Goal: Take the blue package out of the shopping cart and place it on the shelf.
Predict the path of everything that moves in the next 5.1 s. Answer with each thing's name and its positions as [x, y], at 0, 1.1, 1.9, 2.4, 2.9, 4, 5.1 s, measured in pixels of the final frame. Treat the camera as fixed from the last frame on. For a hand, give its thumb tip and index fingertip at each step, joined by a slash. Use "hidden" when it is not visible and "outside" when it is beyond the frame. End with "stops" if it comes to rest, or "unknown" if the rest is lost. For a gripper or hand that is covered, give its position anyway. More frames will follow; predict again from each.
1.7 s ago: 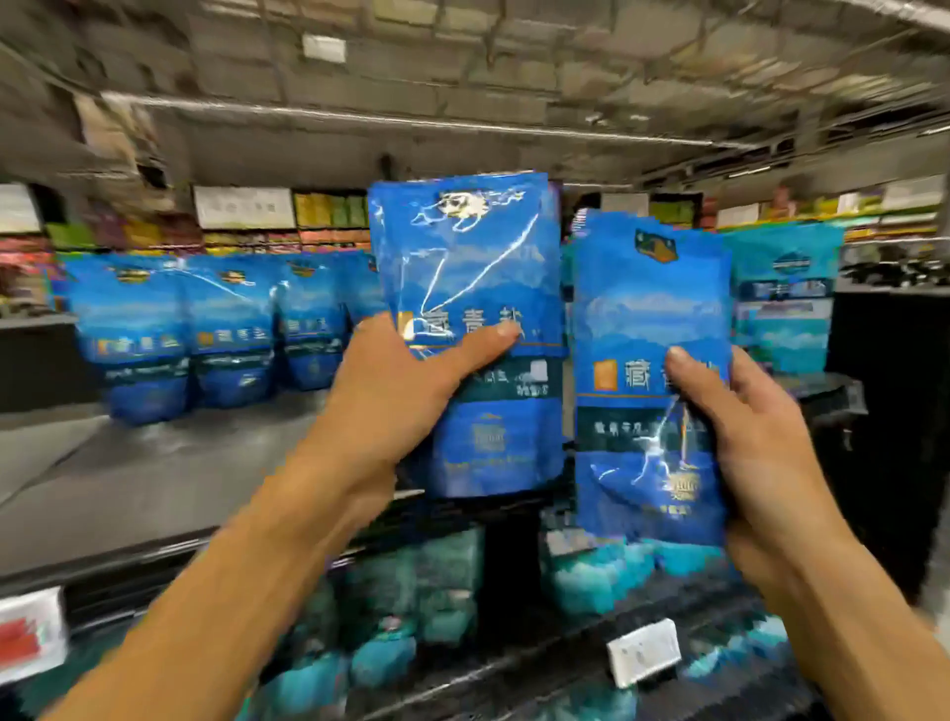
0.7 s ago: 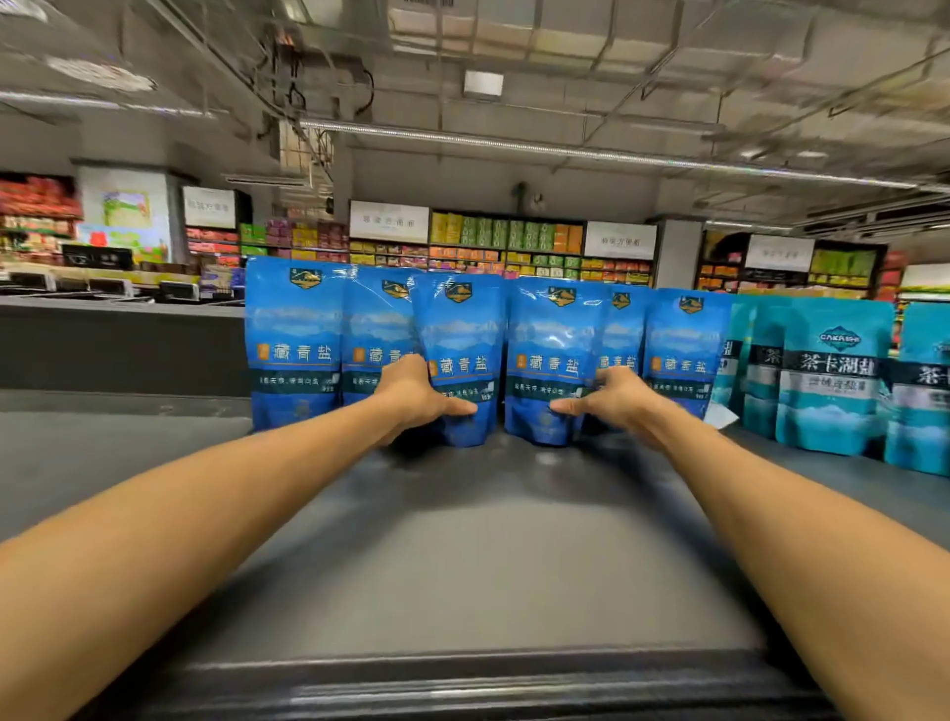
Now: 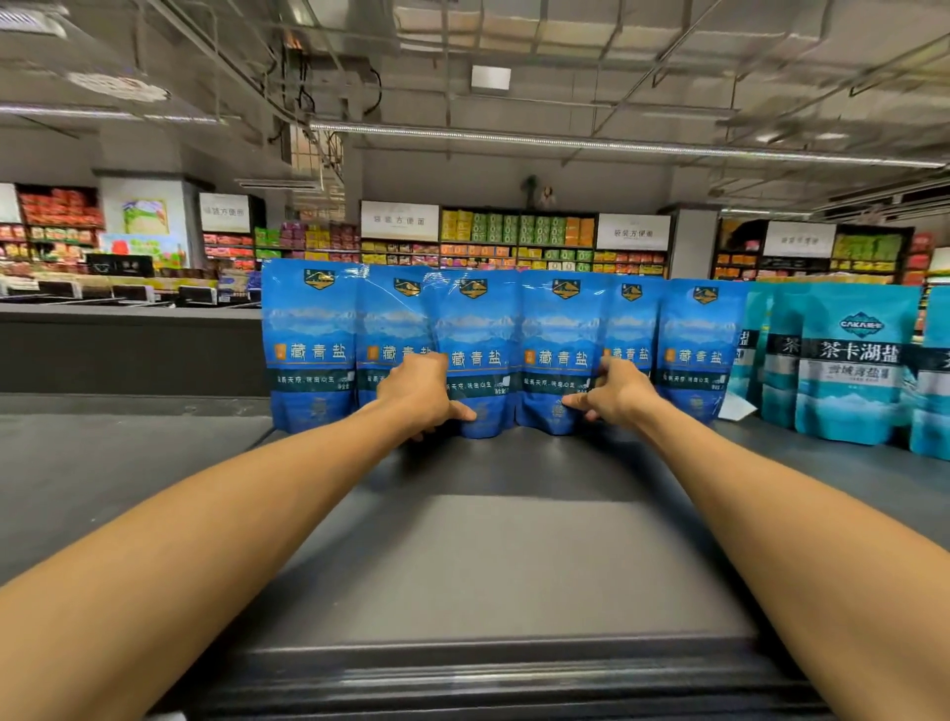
blue salt pouch: hidden hidden hidden hidden hidden outside [647, 341]
left hand: [478, 415]/[439, 393] outside unknown
right hand: [559, 402]/[582, 381] outside unknown

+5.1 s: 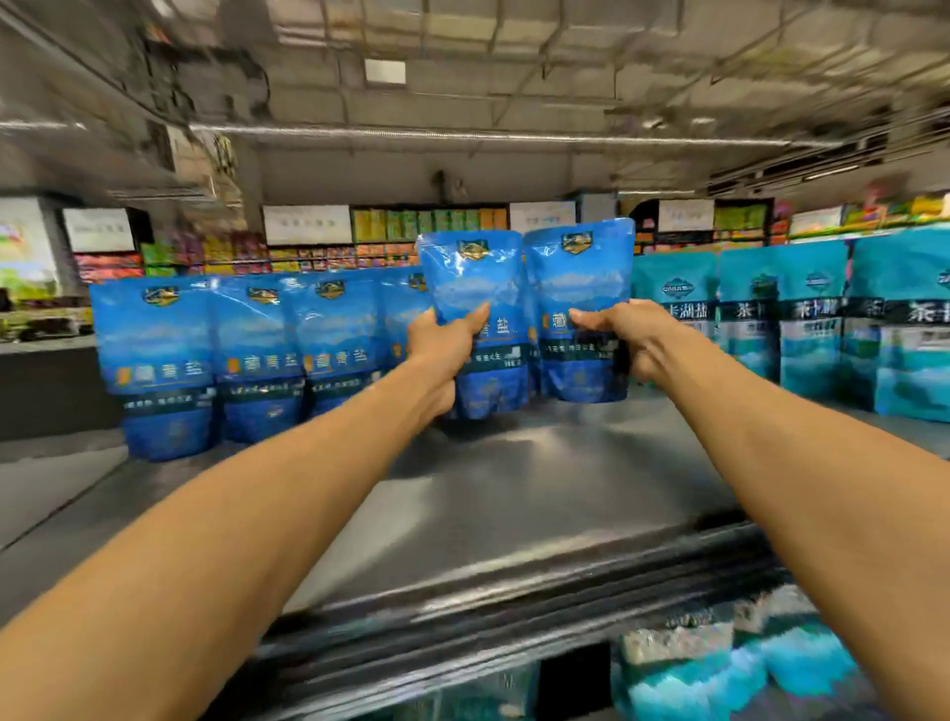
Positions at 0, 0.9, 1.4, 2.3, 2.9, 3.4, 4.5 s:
blue salt pouch: [478, 323] [502, 337] [497, 334] [497, 323] stops
blue salt pouch: [580, 309] [575, 330] stops
left hand: [490, 315]/[483, 315] [518, 388]/[472, 344] [503, 389]/[469, 391] [937, 341]/[949, 375] outside outside unknown
right hand: [564, 322]/[570, 318] [570, 367]/[580, 355] [559, 367]/[573, 359] outside unknown

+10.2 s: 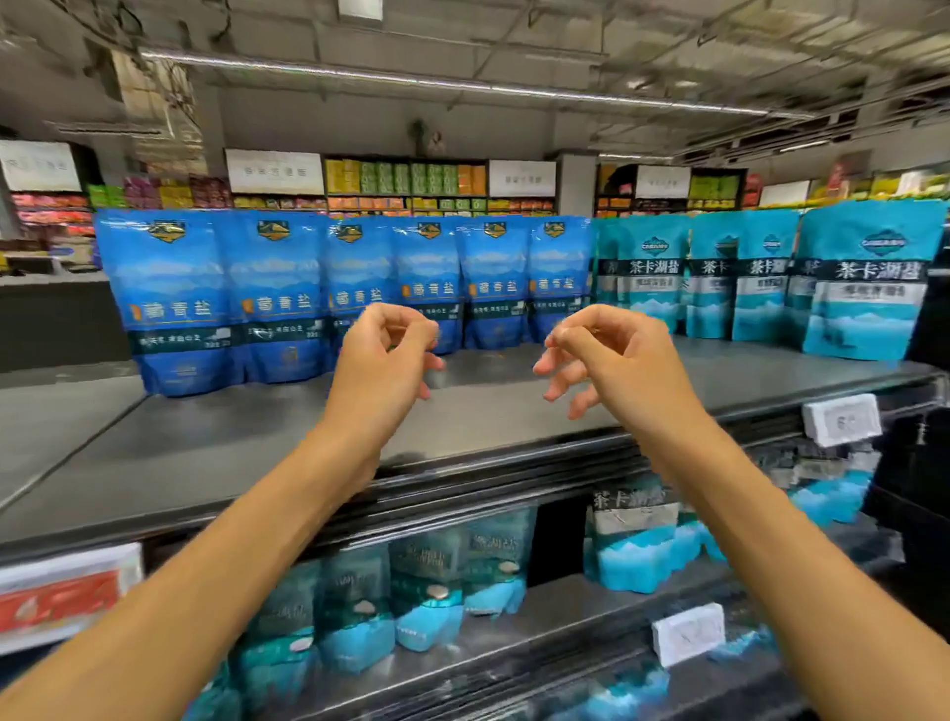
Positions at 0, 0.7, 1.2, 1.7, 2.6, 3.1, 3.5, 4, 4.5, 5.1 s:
blue salt pouch: hidden hidden hidden outside outside outside outside outside outside [618, 419]
blue salt pouch: hidden hidden hidden outside outside outside outside outside outside [886, 474]
left hand: [425, 323]/[428, 327] outside outside outside outside outside outside outside outside [664, 444]/[620, 396]
right hand: [558, 334]/[554, 351] outside outside outside outside outside outside outside outside [912, 490]/[866, 454]

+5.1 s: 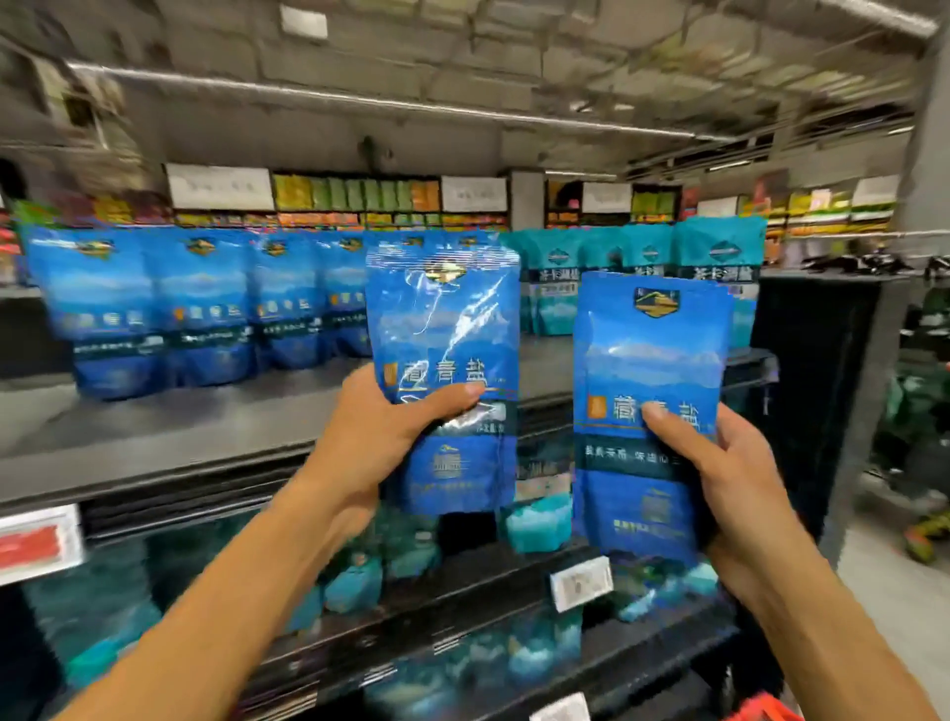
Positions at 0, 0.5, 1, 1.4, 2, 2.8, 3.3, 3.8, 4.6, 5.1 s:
blue salt pouch: [445, 379] [253, 271] [288, 307] [283, 306] [289, 303] stops
blue salt pouch: [647, 413] [383, 273] [364, 298] [361, 297] [354, 294] hidden hidden hidden hidden hidden
left hand: [479, 395]/[465, 368] [289, 284]/[275, 283] [310, 317]/[287, 316] [302, 349]/[261, 354] [294, 339]/[254, 358] [583, 345]/[576, 352] outside outside outside outside
right hand: [650, 419]/[636, 400] [378, 281]/[385, 271] [359, 312]/[385, 304] [361, 338]/[392, 326] [364, 331]/[400, 323] [649, 390]/[647, 393] outside outside outside outside

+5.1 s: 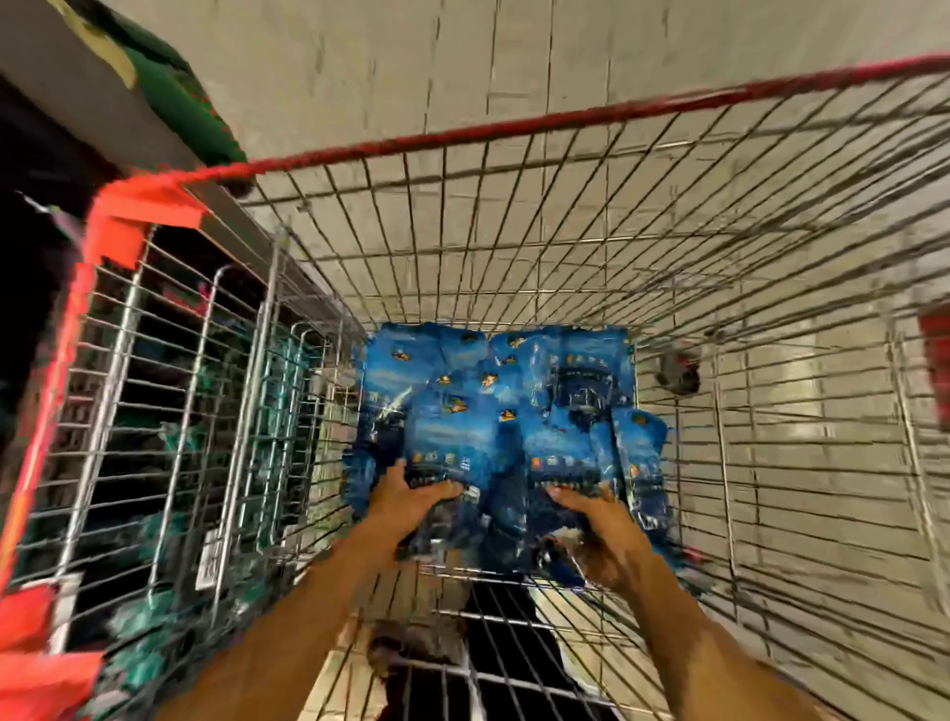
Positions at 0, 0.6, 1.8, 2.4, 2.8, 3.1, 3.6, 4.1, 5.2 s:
blue salt pouch: [563, 479] [387, 482] hidden hidden hidden hidden hidden hidden hidden
right hand: [546, 493]/[544, 492] [384, 646]/[459, 400] unknown

